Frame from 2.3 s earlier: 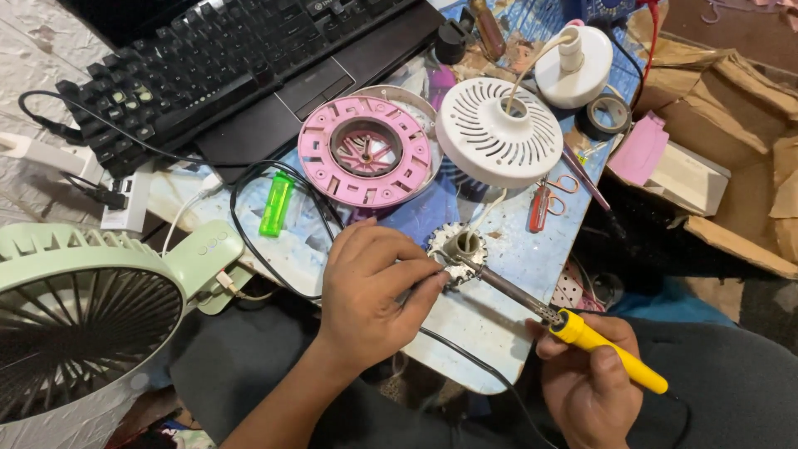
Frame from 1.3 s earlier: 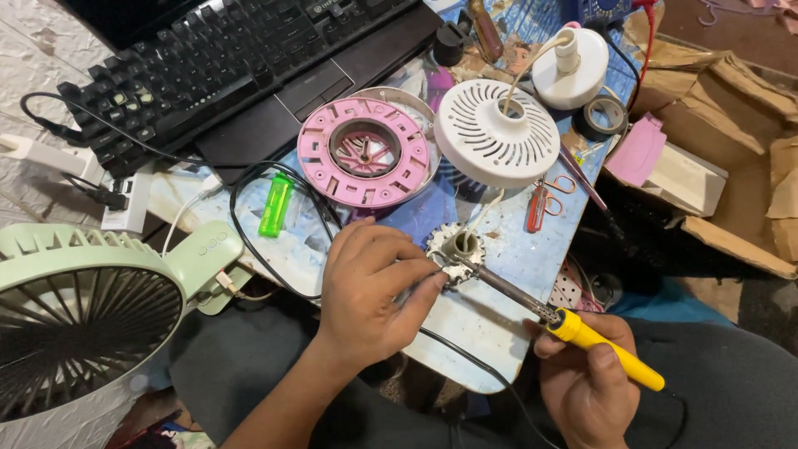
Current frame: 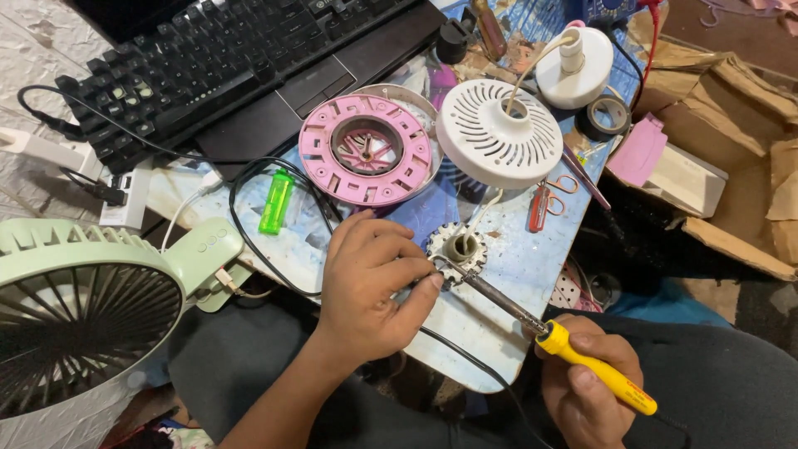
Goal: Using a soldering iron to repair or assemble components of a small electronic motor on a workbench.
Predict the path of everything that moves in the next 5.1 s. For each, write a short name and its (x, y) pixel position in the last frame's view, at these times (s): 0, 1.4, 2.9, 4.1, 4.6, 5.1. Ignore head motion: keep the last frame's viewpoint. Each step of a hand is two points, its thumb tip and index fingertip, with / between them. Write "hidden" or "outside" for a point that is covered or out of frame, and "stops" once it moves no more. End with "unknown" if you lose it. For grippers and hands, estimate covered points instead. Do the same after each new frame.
right hand: (581, 371)/(576, 338) (583, 376)/(579, 344) (590, 365)/(579, 330) (596, 358)/(582, 326) (607, 372)/(590, 341) (605, 372)/(593, 342)

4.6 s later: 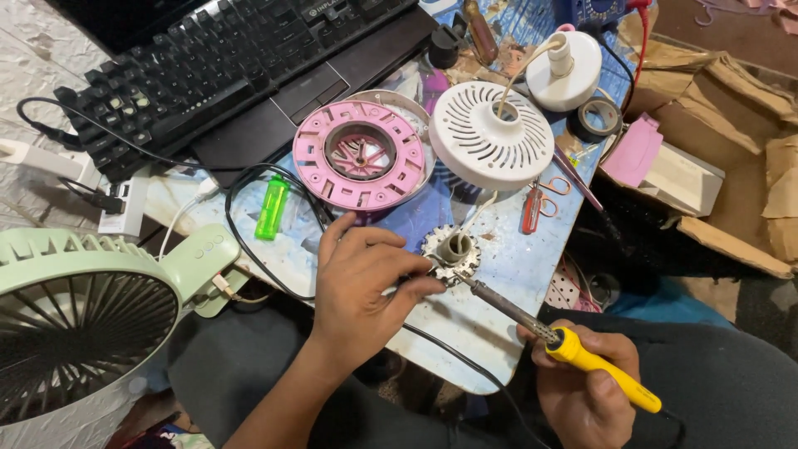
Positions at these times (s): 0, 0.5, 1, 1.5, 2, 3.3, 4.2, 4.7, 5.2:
yellow-handled soldering iron: (557, 340) (558, 342) (559, 341) (561, 347) (553, 352) (547, 355) (548, 355) stops
right hand: (600, 373)/(583, 342) (597, 372)/(585, 343) (599, 374)/(585, 343) (597, 378)/(587, 349) (585, 389)/(575, 357) (574, 388)/(567, 358) (578, 392)/(568, 358) (581, 391)/(571, 358) (585, 395)/(574, 360)

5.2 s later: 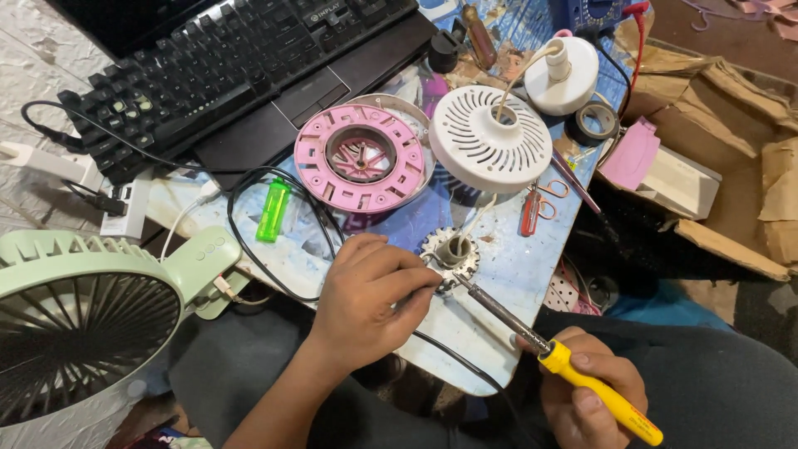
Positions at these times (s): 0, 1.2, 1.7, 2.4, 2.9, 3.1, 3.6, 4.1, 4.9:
yellow-handled soldering iron: (554, 355) (555, 356) (554, 357) (554, 356) (558, 356) (556, 356) (555, 357) (579, 345) (506, 267)
left hand: (431, 283)/(438, 283) (429, 286)/(436, 286) (429, 286)/(437, 285) (428, 287)/(436, 291) (430, 288)/(436, 289) (429, 290)/(436, 292) (428, 289)/(435, 291) (427, 284)/(430, 287) (402, 285)/(414, 297)
right hand: (584, 395)/(573, 361) (587, 387)/(574, 357) (585, 389)/(572, 357) (584, 393)/(572, 359) (587, 391)/(577, 359) (587, 393)/(576, 360) (588, 396)/(574, 362) (606, 410)/(605, 371) (459, 303)/(479, 313)

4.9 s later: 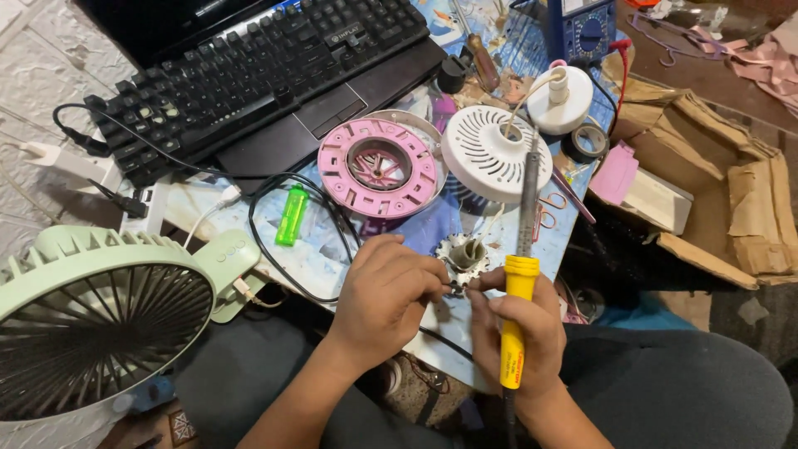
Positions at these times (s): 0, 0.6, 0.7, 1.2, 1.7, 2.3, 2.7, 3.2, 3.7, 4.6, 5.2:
yellow-handled soldering iron: (521, 266) (526, 265) (537, 269) (504, 267) (499, 272) (491, 266) (497, 268) (591, 370) (562, 370) stops
left hand: (422, 284)/(435, 295) (426, 284)/(435, 295) (424, 282)/(433, 296) (421, 283)/(434, 297) (453, 283)/(458, 277) (452, 282)/(452, 279) (455, 281)/(453, 276) (460, 287)/(460, 285) (458, 285)/(456, 287) stops
right hand: (476, 301)/(499, 307) (482, 297)/(499, 303) (496, 306)/(509, 313) (471, 297)/(486, 307) (478, 297)/(481, 311) (471, 292)/(476, 304) (484, 293)/(482, 307) (628, 427)/(629, 375) (593, 401)/(579, 374) (582, 398)/(567, 368) (587, 399)/(573, 371)

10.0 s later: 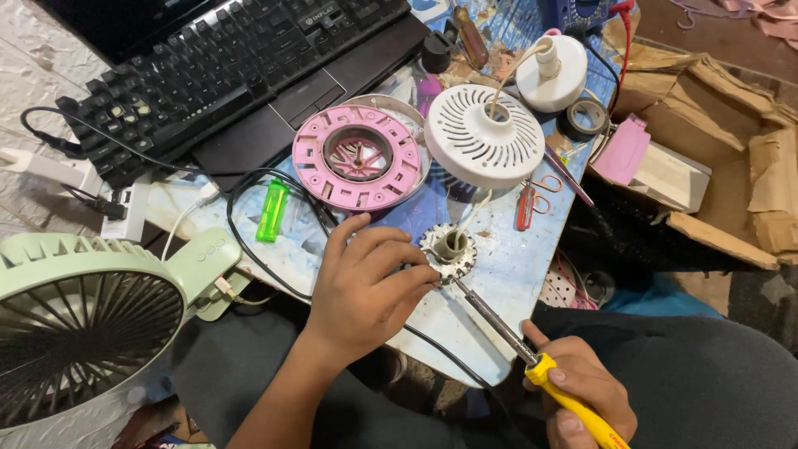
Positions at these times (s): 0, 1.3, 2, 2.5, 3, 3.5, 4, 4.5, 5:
yellow-handled soldering iron: (540, 368) (704, 430) (544, 350) (486, 340) (478, 337) (488, 352) (490, 358) (485, 359) (464, 338)
slim purple metal tweezers: (570, 178) (570, 178) (570, 178) (570, 178) (576, 179) (612, 230) (603, 264) (576, 275) (583, 161)
left hand: (435, 275)/(431, 275) (435, 283)/(438, 278) (569, 443)/(530, 369) (481, 385)/(495, 357) (471, 375)/(488, 356) (493, 372)/(481, 393) (476, 353)/(488, 412) (466, 351)/(467, 418) (447, 370)/(483, 377)
right hand: (570, 403)/(548, 369) (682, 432)/(649, 384) (524, 410)/(529, 360) (572, 213)/(571, 189) (610, 197)/(602, 188) (632, 241)/(622, 231) (625, 277)/(616, 270) (585, 281)/(572, 275) (604, 181)/(598, 158)

